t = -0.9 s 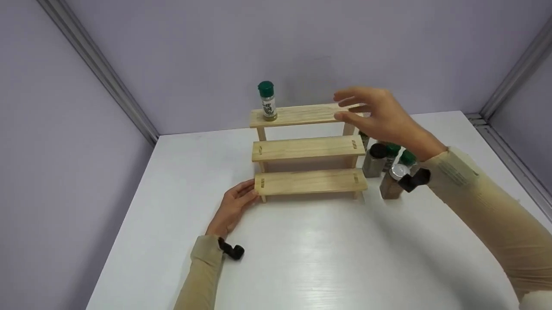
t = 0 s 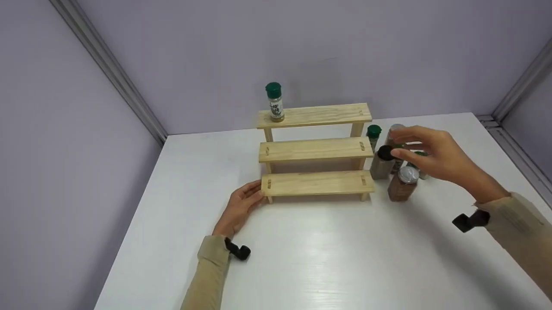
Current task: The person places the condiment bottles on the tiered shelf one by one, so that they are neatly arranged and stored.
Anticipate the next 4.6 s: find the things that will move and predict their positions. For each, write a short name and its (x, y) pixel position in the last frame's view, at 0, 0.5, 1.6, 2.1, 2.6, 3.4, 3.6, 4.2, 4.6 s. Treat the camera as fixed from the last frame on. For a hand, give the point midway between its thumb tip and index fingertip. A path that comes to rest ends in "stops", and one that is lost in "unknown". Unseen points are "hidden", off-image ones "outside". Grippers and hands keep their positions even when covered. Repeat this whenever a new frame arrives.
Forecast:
silver-capped jar of reddish-brown spice: (403, 184) (403, 184) (402, 184) (402, 184) (405, 176) (388, 143) (376, 136) (344, 117) (327, 106)
right hand: (391, 145) (402, 163) (404, 176) (403, 176) (408, 166) (390, 131) (376, 122) (342, 103) (325, 92)

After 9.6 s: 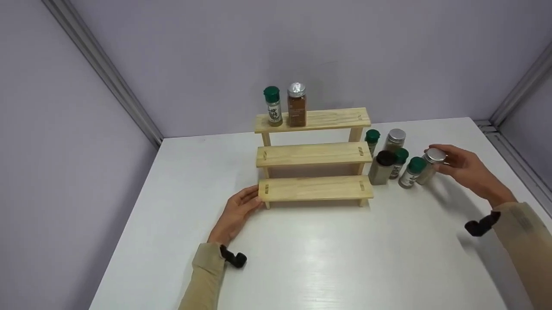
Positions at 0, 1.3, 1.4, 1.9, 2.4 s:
silver-capped jar of beige spice: (430, 166) (444, 146) (445, 143) (430, 120) (396, 105)
right hand: (428, 156) (445, 137) (445, 132) (432, 107) (399, 90)

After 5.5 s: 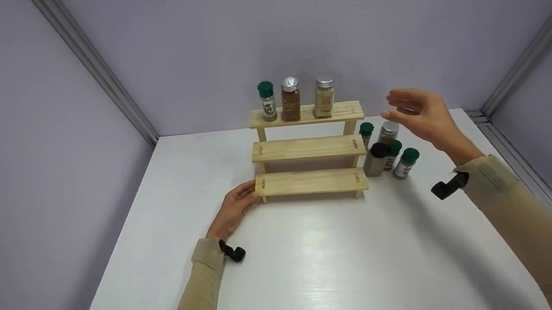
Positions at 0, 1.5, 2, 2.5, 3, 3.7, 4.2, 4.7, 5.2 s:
small green-capped spice bottle with white label: (406, 164) (405, 164) (411, 159) (420, 143) (412, 116) (378, 98) (358, 93) (346, 94) (347, 93)
right hand: (383, 104) (407, 153) (414, 148) (422, 132) (412, 105) (376, 85) (356, 80) (342, 81) (347, 78)

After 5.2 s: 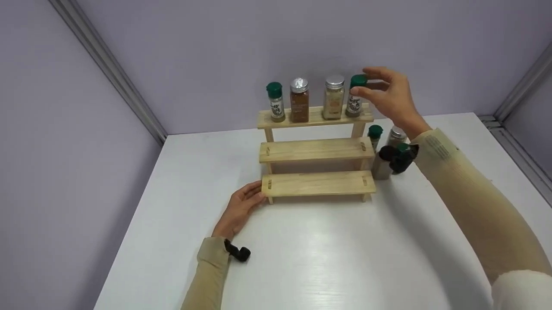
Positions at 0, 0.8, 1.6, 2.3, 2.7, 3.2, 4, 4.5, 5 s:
small green-capped bottle of reddish spice: (403, 150) (403, 150) (399, 161) (401, 158) (412, 148) (416, 131) (344, 123) (314, 123) (292, 127)
right hand: (356, 80) (391, 107) (402, 144) (402, 148) (414, 137) (418, 118) (347, 110) (314, 110) (292, 114)

